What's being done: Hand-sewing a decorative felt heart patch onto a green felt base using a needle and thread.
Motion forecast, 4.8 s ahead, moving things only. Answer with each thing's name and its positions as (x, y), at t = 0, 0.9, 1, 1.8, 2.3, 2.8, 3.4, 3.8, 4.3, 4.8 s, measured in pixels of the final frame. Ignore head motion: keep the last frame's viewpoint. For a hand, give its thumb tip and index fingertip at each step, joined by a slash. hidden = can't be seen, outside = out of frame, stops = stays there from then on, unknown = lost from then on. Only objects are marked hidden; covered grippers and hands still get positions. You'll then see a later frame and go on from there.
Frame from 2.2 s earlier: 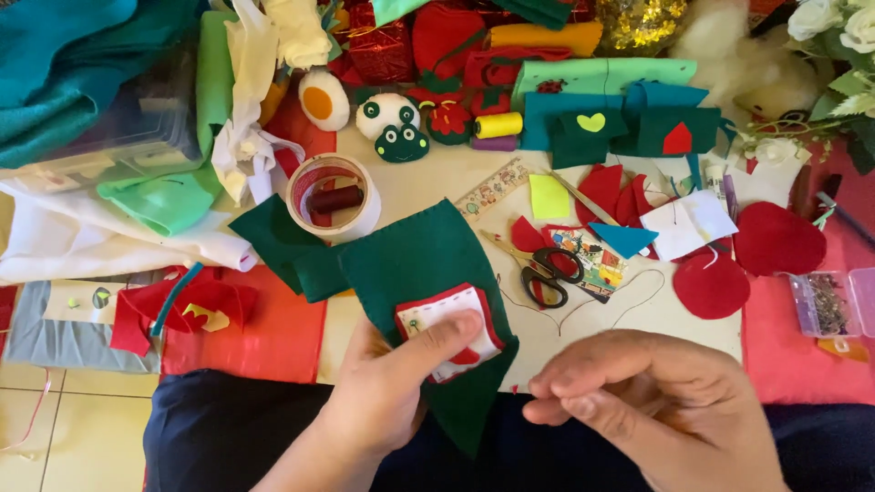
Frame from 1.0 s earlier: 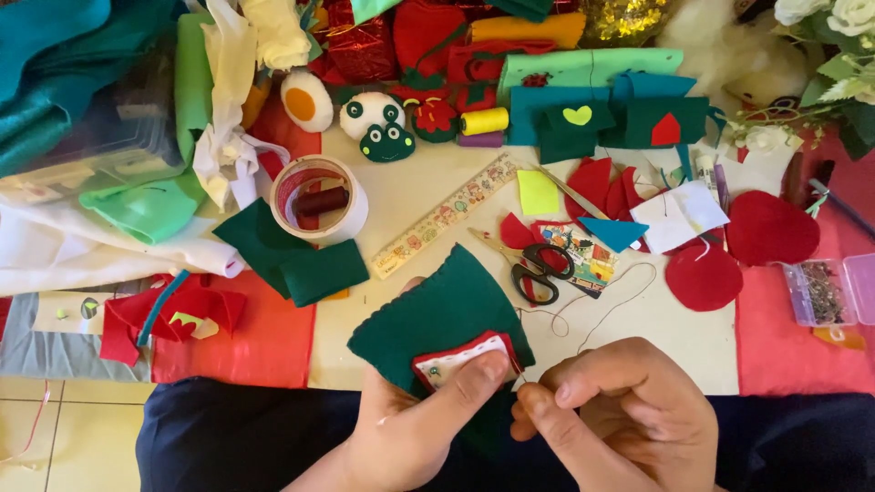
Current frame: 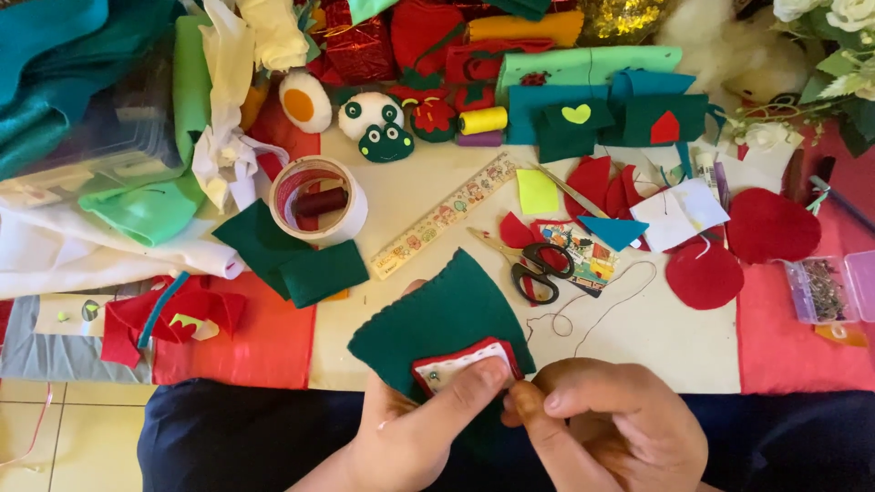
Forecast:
green felt piece with heart patch: (446, 348) (446, 347) (446, 347) (448, 345) (424, 340) (422, 342) (427, 341) (427, 343) (429, 352) (435, 362)
sewing needle with thread: (513, 387) hidden hidden hidden (490, 367) (500, 384) (502, 382) (503, 383) (503, 386) (510, 391)
left hand: (498, 361)/(472, 292) (482, 345)/(469, 307) (480, 343)/(469, 313) (467, 302)/(450, 277) (477, 307)/(453, 286) (484, 297)/(453, 278) (481, 304)/(446, 292) (490, 305)/(448, 298) (493, 354)/(449, 352) (488, 366)/(442, 361)
right hand: (509, 403)/(548, 401) (493, 400)/(521, 430) (495, 399)/(518, 428) (494, 394)/(515, 413) (504, 370)/(526, 388) (518, 381)/(539, 397) (519, 384)/(540, 400) (518, 383)/(535, 400) (515, 389)/(531, 411) (517, 403)/(529, 424)

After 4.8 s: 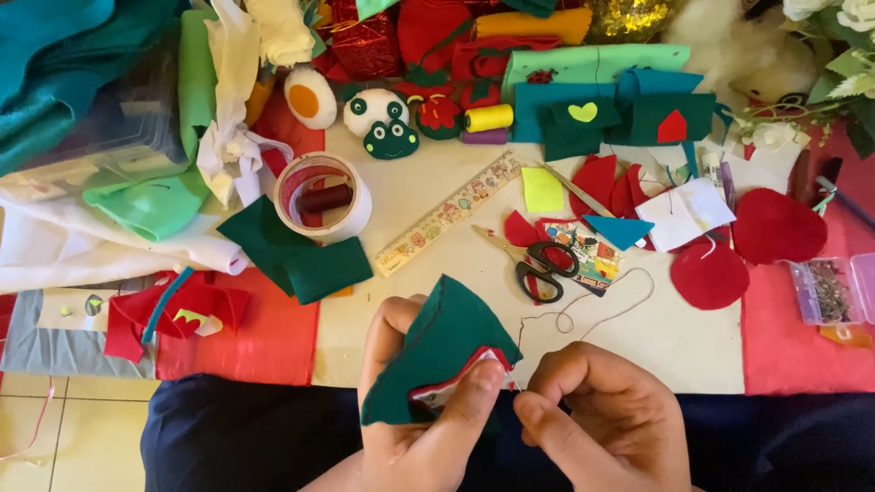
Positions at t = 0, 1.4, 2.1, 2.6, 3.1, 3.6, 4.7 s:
green felt piece with heart patch: (443, 358) (446, 353) (449, 345) (470, 320) (496, 332) (494, 347) (450, 354)
sewing needle with thread: (515, 388) hidden (515, 389) (529, 356) (537, 336) (611, 301) hidden
left hand: (496, 362)/(449, 357) (472, 271)/(432, 207) (482, 337)/(467, 288) (513, 340)/(481, 309) (532, 348)/(473, 341) (532, 366)/(517, 305) (468, 367)/(481, 319)
right hand: (522, 400)/(534, 421) (517, 397)/(530, 408) (512, 407)/(527, 379) (541, 358)/(555, 321) (542, 343)/(538, 322) (641, 278)/(615, 282) outside/(847, 227)

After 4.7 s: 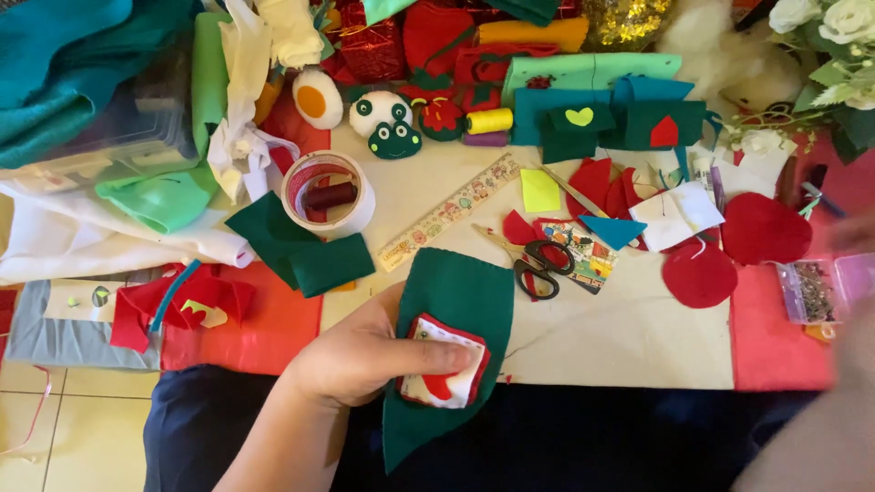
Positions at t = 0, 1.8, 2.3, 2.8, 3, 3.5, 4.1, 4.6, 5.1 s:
green felt piece with heart patch: (448, 344) (453, 362) (456, 379) (450, 350) (447, 352) (454, 357) (379, 349) (80, 316) (422, 367)
left hand: (466, 356)/(478, 312) (468, 385)/(476, 350) (465, 411)/(495, 363) (468, 361)/(484, 325) (460, 359)/(487, 308) (469, 365)/(494, 314) (368, 346)/(395, 308) (27, 233)/(50, 185) (444, 392)/(460, 315)

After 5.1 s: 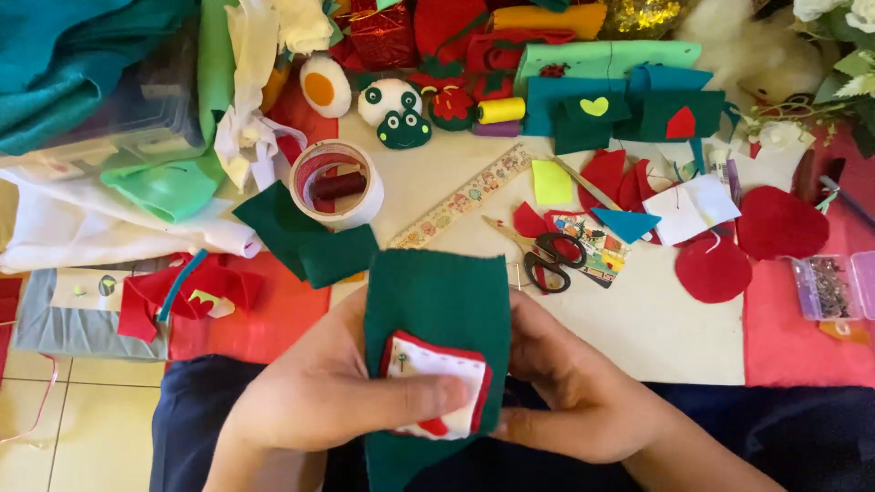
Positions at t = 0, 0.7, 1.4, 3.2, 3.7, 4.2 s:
green felt piece with heart patch: (437, 362) (440, 316) (360, 302) hidden hidden (105, 249)
left hand: (461, 388)/(476, 310) (484, 356)/(463, 268) (380, 314)/(370, 270) unknown
right hand: (482, 424)/(453, 295) (501, 362)/(502, 349) (603, 377)/(595, 373) outside outside (848, 240)/outside

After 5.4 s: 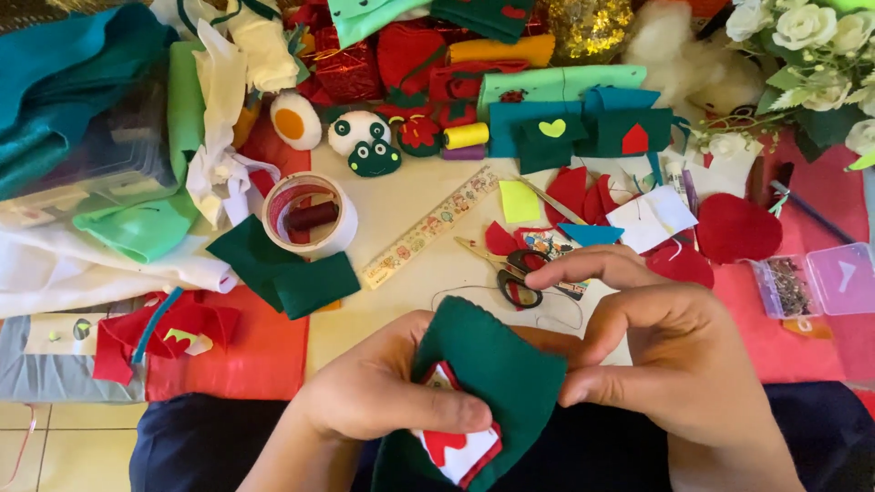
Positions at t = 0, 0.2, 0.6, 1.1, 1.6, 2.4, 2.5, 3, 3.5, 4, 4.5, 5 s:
green felt piece with heart patch: (472, 396) (472, 392) (475, 403) (467, 384) (455, 374) (441, 337) (431, 324) (445, 328) (444, 334) (447, 334) (450, 336) (456, 339)
sewing needle with thread: hidden hidden hidden (577, 347) (547, 337) (645, 352) (664, 355) (518, 383) (517, 370) stops
left hand: (482, 416)/(506, 394) (480, 413)/(497, 398) (483, 432)/(528, 408) (472, 402)/(529, 348) (472, 376)/(515, 338) (457, 316)/(475, 281) (441, 298)/(448, 263) (487, 343)/(473, 284) (488, 349)/(446, 277) (492, 352)/(452, 283) (497, 352)/(455, 287) (499, 353)/(461, 289)
right hand: (556, 390)/(584, 377) (561, 371)/(582, 371) (558, 362)/(587, 375) (590, 358)/(597, 340) (557, 336)/(545, 310) (683, 315)/(673, 317) (662, 355)/(655, 352) (546, 413)/(588, 395) (539, 404)/(602, 395) (536, 401)/(603, 394) (532, 396)/(601, 390) (537, 393)/(600, 389)

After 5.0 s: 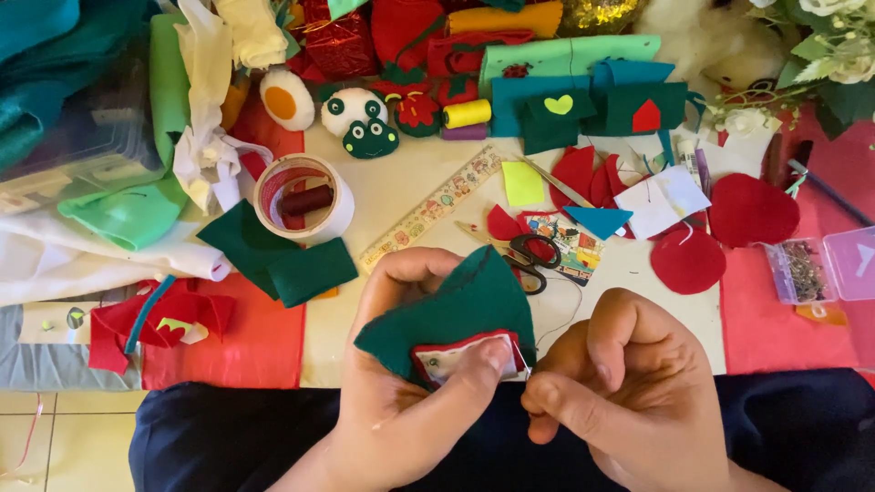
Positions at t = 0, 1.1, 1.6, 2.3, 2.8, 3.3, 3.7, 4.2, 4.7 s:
green felt piece with heart patch: (454, 331) (452, 334) (447, 335) (447, 341) (446, 342) (443, 342) (445, 341) (444, 342) (457, 348)
sewing needle with thread: (522, 361) (523, 366) (516, 374) (515, 380) (509, 383) (513, 386) (514, 384) (516, 386) (521, 388)
left hand: (500, 345)/(460, 278) (495, 348)/(455, 274) (490, 348)/(452, 276) (472, 349)/(450, 261) (472, 346)/(461, 279) (473, 354)/(436, 272) (473, 353)/(445, 275) (473, 352)/(444, 276) (481, 354)/(462, 264)
right hand: (540, 386)/(607, 381) (533, 390)/(608, 384) (528, 401)/(606, 398) (534, 408)/(610, 402) (533, 394)/(603, 393) (533, 390)/(608, 396) (533, 389)/(611, 390) (539, 393)/(619, 390) (545, 387)/(624, 372)

